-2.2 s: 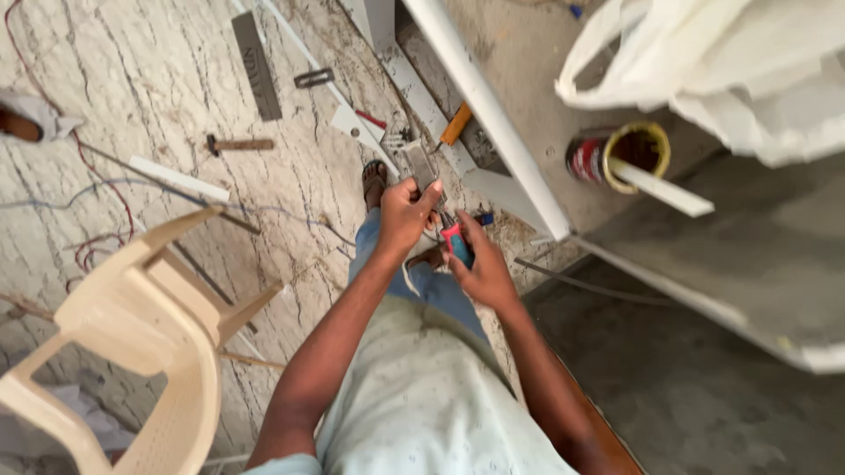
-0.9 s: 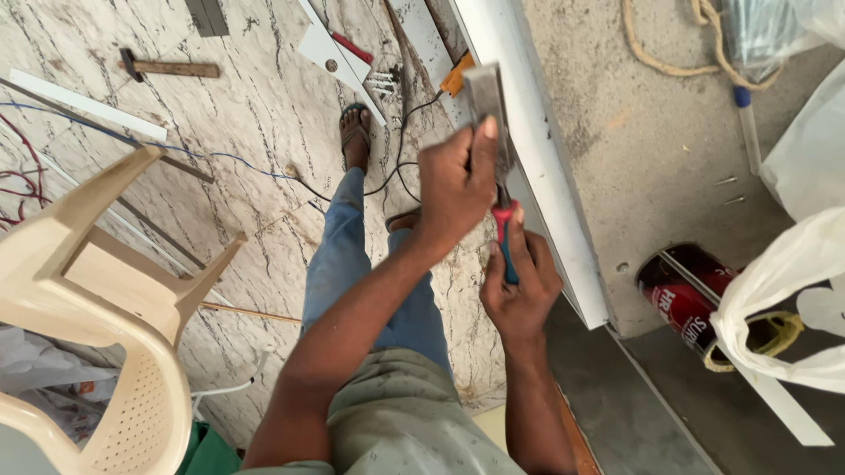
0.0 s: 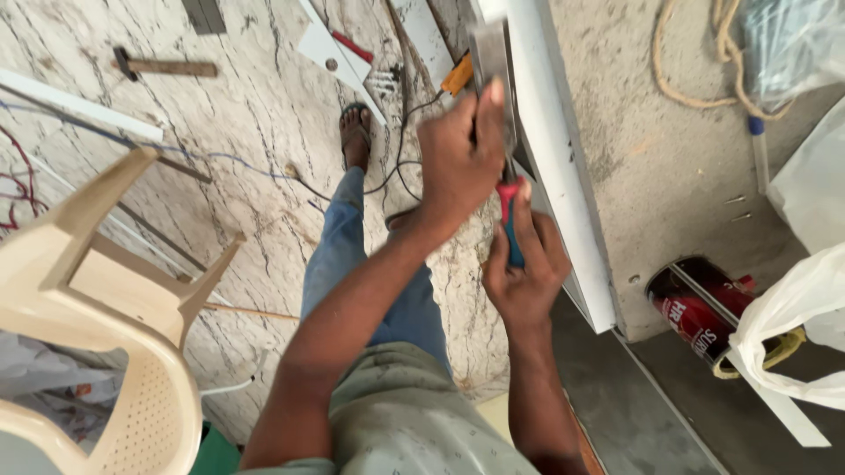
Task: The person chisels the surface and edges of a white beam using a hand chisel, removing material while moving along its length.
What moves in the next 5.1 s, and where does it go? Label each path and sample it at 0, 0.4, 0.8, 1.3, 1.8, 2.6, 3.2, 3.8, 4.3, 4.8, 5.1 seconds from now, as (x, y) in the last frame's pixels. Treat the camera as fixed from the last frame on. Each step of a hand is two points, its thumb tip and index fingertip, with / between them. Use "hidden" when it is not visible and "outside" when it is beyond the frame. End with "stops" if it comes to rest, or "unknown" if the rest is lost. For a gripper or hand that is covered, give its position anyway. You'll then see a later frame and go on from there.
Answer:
chisel with red and blue handle: (504, 150) (499, 134) (488, 101) (471, 52) (465, 23) outside outside outside outside outside outside
left hand: (502, 96)/(497, 138) (490, 72)/(495, 108) (479, 25)/(475, 79) outside/(465, 21) outside outside outside outside outside outside outside
right hand: (504, 225)/(527, 185) (495, 207)/(515, 157) (484, 181)/(505, 128) (472, 146)/(492, 85) (469, 124)/(482, 66) (432, 62)/outside (413, 8)/outside outside outside outside outside

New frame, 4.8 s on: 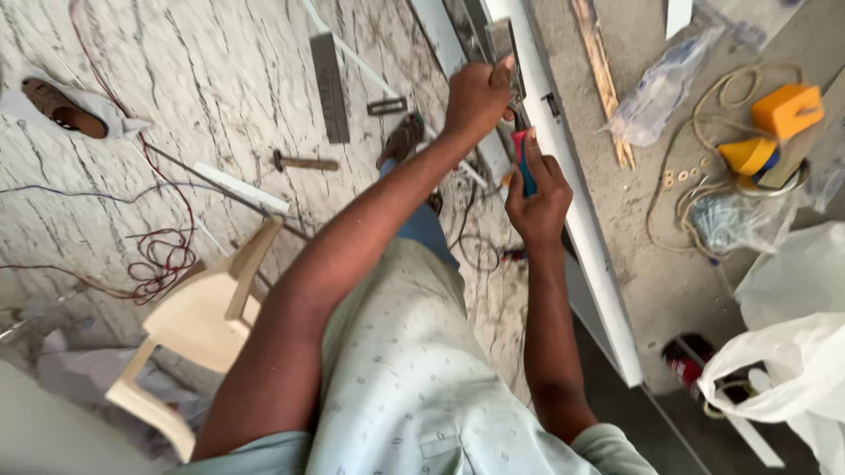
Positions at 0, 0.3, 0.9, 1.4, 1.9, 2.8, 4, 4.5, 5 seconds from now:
chisel with red and blue handle: (518, 110) (515, 104) (508, 115) (494, 89) (477, 50) outside outside outside outside
left hand: (512, 63)/(501, 108) (513, 64)/(500, 108) (508, 64)/(493, 107) (491, 41)/(487, 82) (472, 8)/(474, 50) outside outside outside outside
right hand: (518, 172)/(530, 132) (515, 169)/(529, 128) (507, 172)/(524, 134) (492, 151)/(508, 109) (480, 121)/(496, 72) (452, 52)/outside outside outside outside

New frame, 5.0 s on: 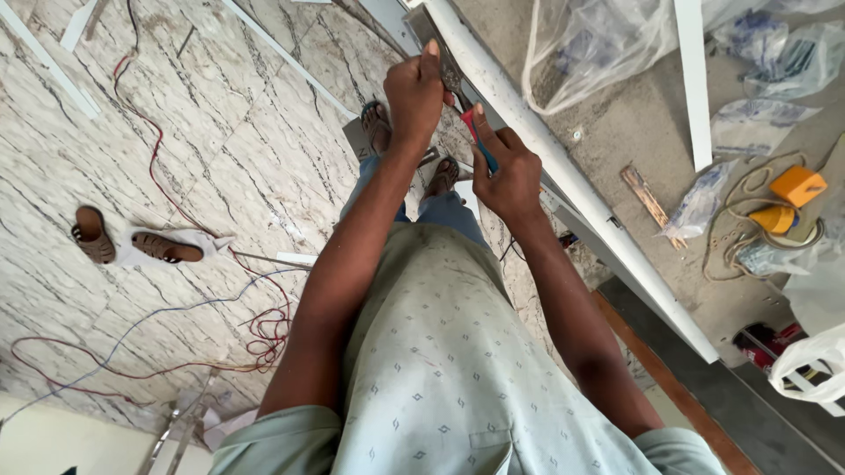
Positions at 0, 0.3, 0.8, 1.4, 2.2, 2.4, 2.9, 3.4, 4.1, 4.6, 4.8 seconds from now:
chisel with red and blue handle: (457, 94) (444, 78) (420, 54) outside outside outside outside outside outside outside outside
left hand: (425, 40)/(437, 82) (413, 25)/(426, 67) outside/(402, 44) outside outside outside outside outside outside outside outside
right hand: (470, 142)/(470, 99) (459, 131)/(458, 85) (436, 109)/(432, 57) (391, 71)/(379, 11) outside outside outside outside outside outside outside

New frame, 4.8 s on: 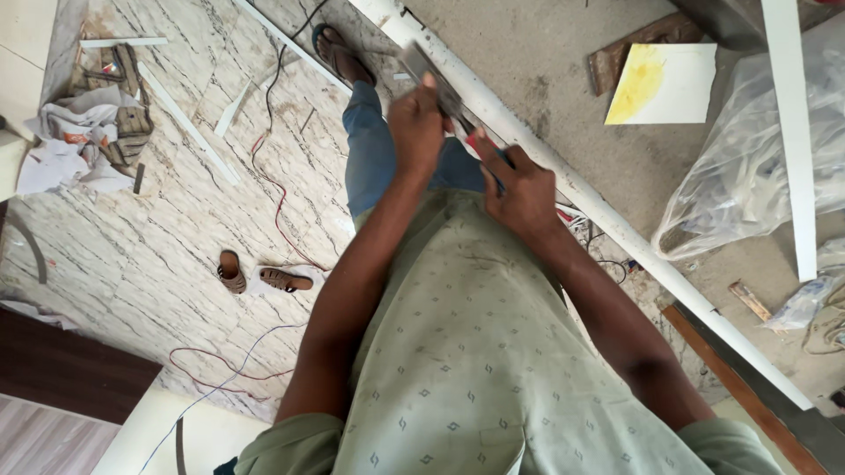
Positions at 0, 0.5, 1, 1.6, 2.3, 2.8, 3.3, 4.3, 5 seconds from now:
chisel with red and blue handle: (459, 119) (428, 96) (413, 87) (389, 70) (389, 64) (391, 63) (394, 67) (352, 23) outside
left hand: (428, 76)/(443, 117) (398, 52)/(418, 95) (376, 36)/(398, 80) (358, 20)/(382, 68) (359, 15)/(382, 62) (362, 18)/(384, 65) (353, 8)/(375, 58) outside/(337, 20) outside
right hand: (487, 171)/(478, 133) (464, 151)/(450, 110) (443, 139)/(427, 94) (428, 126)/(413, 79) (425, 121)/(409, 72) (430, 125)/(413, 76) (419, 113)/(402, 63) (388, 82)/(363, 25) (358, 62)/outside

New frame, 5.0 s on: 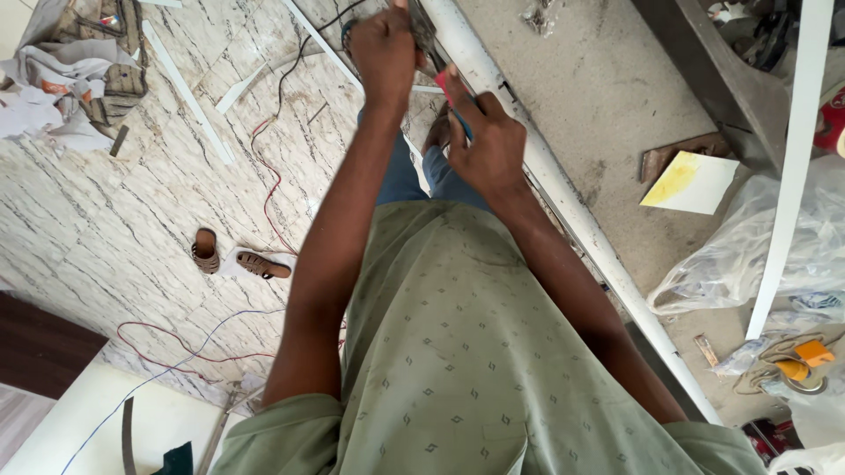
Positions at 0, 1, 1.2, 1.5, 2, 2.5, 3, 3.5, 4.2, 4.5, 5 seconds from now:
chisel with red and blue handle: (433, 59) (404, 22) (392, 4) outside outside outside outside (526, 45) (606, 127) (666, 149) (692, 155)
left hand: (401, 4)/(415, 52) outside/(388, 8) outside outside outside outside outside outside outside (340, 8)/(357, 1) (358, 63)/(372, 53)
right hand: (457, 123)/(453, 73) (428, 90)/(421, 32) (418, 76)/(412, 16) (414, 69)/(406, 8) (401, 48)/outside (382, 28)/outside (361, 5)/outside (500, 121)/(539, 77) (569, 190)/(621, 155) (610, 210)/(663, 180) (629, 222)/(691, 189)

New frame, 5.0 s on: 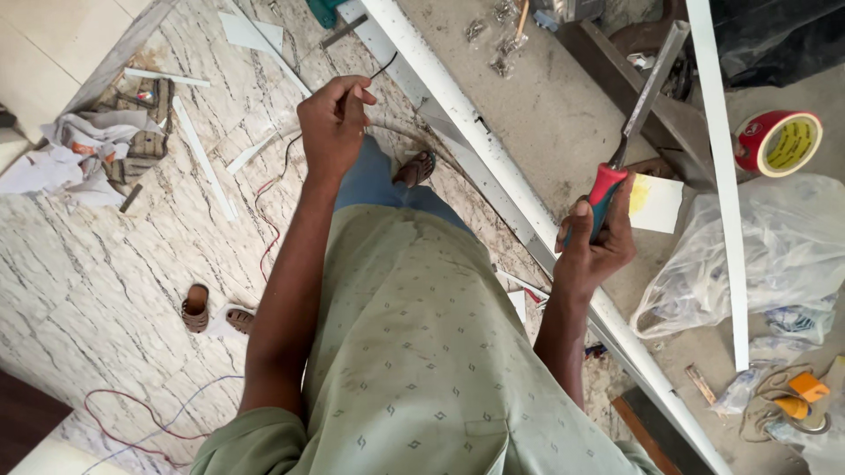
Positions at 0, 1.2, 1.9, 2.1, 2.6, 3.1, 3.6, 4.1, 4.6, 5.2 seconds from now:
chisel with red and blue handle: (623, 144) (377, 67) outside outside outside outside outside outside outside outside
left hand: (357, 89)/(368, 83) (350, 32)/(360, 78) outside outside outside outside outside outside outside outside
right hand: (583, 202)/(629, 175) (393, 122)/(397, 80) (353, 51)/(347, 0) (345, 40)/outside (332, 25)/outside (319, 7)/outside outside outside outside outside

